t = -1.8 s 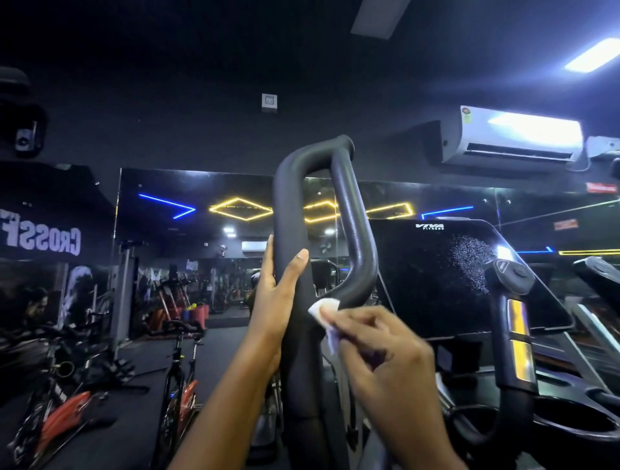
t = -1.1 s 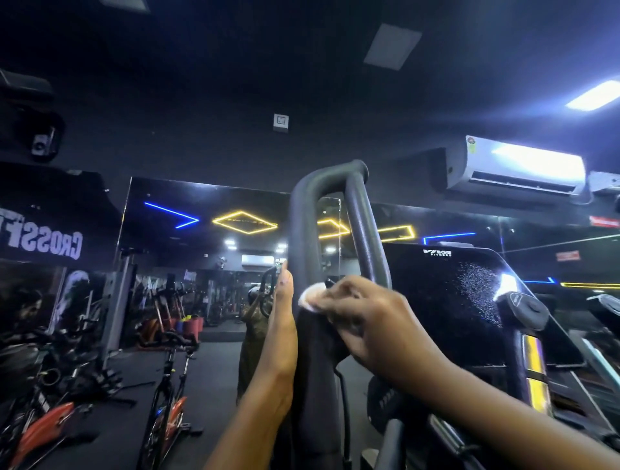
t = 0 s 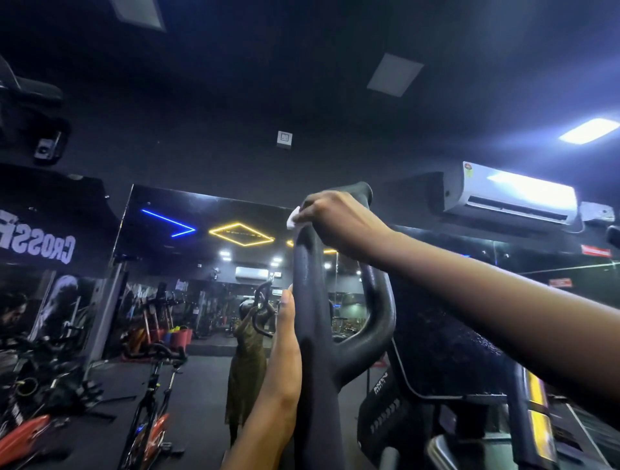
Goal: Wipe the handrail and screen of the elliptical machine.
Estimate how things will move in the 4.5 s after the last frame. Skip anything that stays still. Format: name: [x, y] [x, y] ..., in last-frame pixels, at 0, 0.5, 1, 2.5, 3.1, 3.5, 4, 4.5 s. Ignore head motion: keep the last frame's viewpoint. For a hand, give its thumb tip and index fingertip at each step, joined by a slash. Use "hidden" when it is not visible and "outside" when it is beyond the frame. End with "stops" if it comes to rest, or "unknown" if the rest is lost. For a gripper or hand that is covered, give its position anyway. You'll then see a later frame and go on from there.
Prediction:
small white wipe: [293, 218] [293, 290] [324, 230] [320, 384] [324, 399] [332, 355] [350, 426] [345, 460]
left hand: [290, 296]/[310, 280] [275, 296]/[326, 290] [281, 296]/[316, 286] [304, 360]/[342, 368] [317, 394]/[314, 365] [306, 409]/[304, 345] [301, 403]/[297, 346] [332, 399]/[305, 341]
right hand: [317, 221]/[299, 229] [317, 311]/[305, 319] [337, 240]/[322, 223] [341, 423]/[315, 391] [342, 447]/[318, 407] [361, 382]/[336, 352] [366, 447]/[355, 415] outside/[354, 452]

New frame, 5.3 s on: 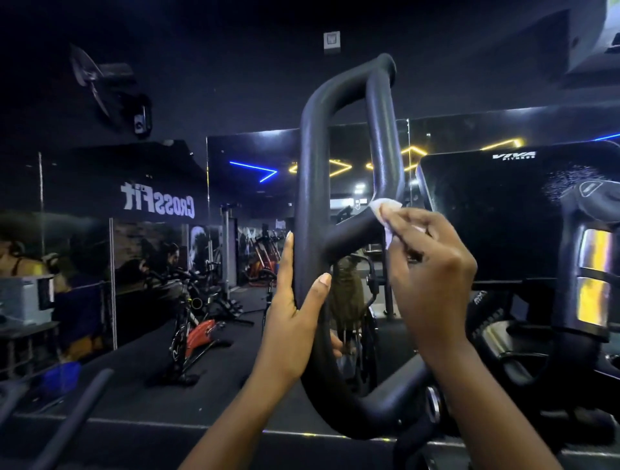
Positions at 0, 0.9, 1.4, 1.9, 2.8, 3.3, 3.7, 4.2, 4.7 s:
small white wipe: [384, 210] [373, 242] [305, 199] [333, 252] [388, 130] [386, 150] [379, 126] [390, 190] [607, 228]
left hand: [330, 277]/[295, 225] [335, 279]/[298, 226] [331, 279]/[304, 233] [331, 276]/[294, 233] [362, 204]/[342, 159] [371, 226]/[367, 197] [372, 227]/[371, 194] [374, 215]/[368, 180] [579, 299]/[538, 249]
right hand: [395, 239]/[394, 209] [363, 264]/[373, 244] [325, 216]/[310, 197] [372, 259]/[346, 243] [402, 146]/[391, 128] [402, 175]/[385, 156] [402, 143]/[377, 132] [410, 212]/[394, 189] outside/[614, 210]

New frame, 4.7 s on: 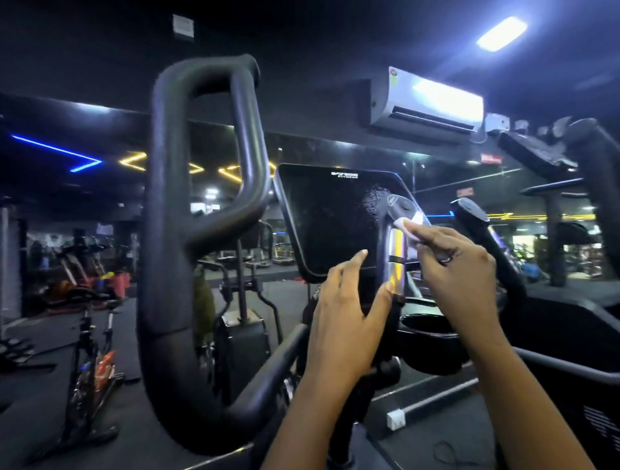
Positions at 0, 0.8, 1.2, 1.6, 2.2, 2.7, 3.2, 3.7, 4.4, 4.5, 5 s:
small white wipe: [405, 226] [396, 282] [405, 241] [411, 277] [408, 278] [391, 261] [382, 277] [374, 203] [390, 192] [406, 197] [408, 236]
left hand: [395, 275]/[369, 241] [379, 262]/[386, 251] [396, 285]/[374, 247] [394, 281]/[376, 246] [393, 280]/[375, 246] [400, 289]/[375, 251] [404, 285]/[375, 250] [405, 241]/[379, 213] stops
right hand: [422, 244]/[409, 213] [413, 292]/[395, 275] [417, 263]/[410, 240] [416, 284]/[414, 261] [414, 286]/[411, 265] [410, 269]/[392, 258] [404, 274]/[382, 268] [382, 212]/[375, 213] [414, 200]/[394, 189] [422, 210]/[405, 192] [414, 251]/[408, 227]

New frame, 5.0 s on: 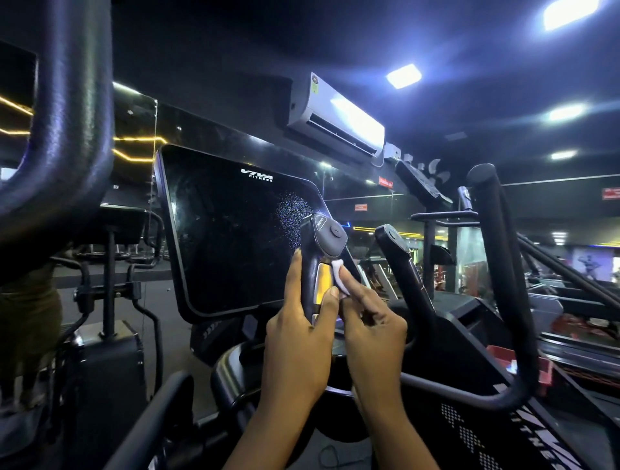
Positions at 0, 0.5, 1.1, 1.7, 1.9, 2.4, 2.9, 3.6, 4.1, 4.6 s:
small white wipe: [338, 274] [334, 250] [343, 244] [330, 265] [339, 261] [236, 196] [268, 177] [200, 160] [169, 152] [207, 171]
left hand: [337, 288]/[302, 239] [333, 287]/[300, 241] [334, 287]/[300, 240] [333, 286]/[299, 242] [326, 283]/[294, 239] [203, 233]/[167, 213] [208, 218]/[183, 184] [213, 202]/[187, 172] stops
right hand: [343, 293]/[341, 263] [359, 276]/[340, 245] [368, 264]/[349, 235] [350, 289]/[334, 258] [355, 282]/[345, 256] [262, 203]/[233, 189] [281, 176]/[264, 166] [211, 173]/[197, 159] [192, 172]/[166, 153] [229, 195]/[206, 177]

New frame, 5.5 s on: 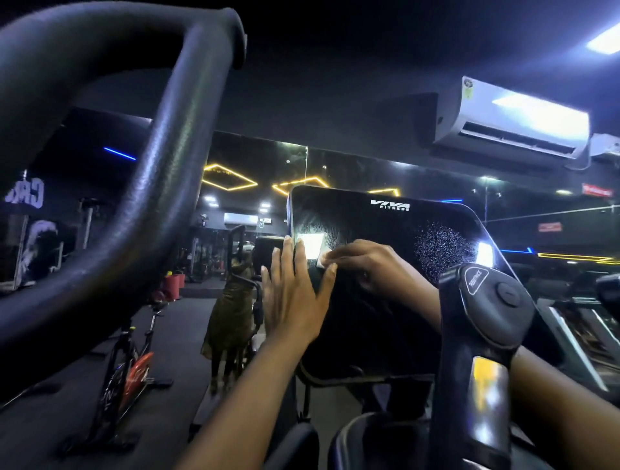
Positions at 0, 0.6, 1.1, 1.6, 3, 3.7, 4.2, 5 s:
small white wipe: [324, 258] [328, 267] [348, 240] [359, 218] [394, 233] [439, 226] [412, 213] [460, 207]
left hand: [329, 265]/[295, 236] [337, 264]/[293, 237] [350, 268]/[319, 242] [362, 270]/[347, 227] [374, 247]/[365, 210] [375, 260]/[367, 223] [398, 240]/[391, 206] [403, 250]/[396, 216]
right hand: [352, 266]/[325, 262] [355, 288]/[326, 273] [361, 261]/[344, 245] [382, 235]/[359, 215] [402, 254]/[385, 233] [458, 250]/[435, 227] [427, 231]/[407, 210] [480, 227]/[458, 206]

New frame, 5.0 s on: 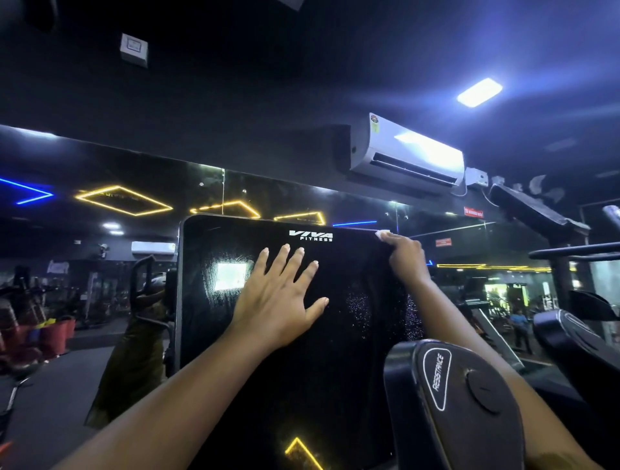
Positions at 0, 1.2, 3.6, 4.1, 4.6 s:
small white wipe: [383, 235] [406, 266] hidden [418, 324] [407, 307]
left hand: [329, 291]/[319, 249] [329, 292]/[318, 250] [352, 330]/[342, 266] [353, 327]/[318, 324] [351, 329]/[315, 330]
right hand: [403, 255]/[380, 234] [430, 299]/[404, 268] unknown

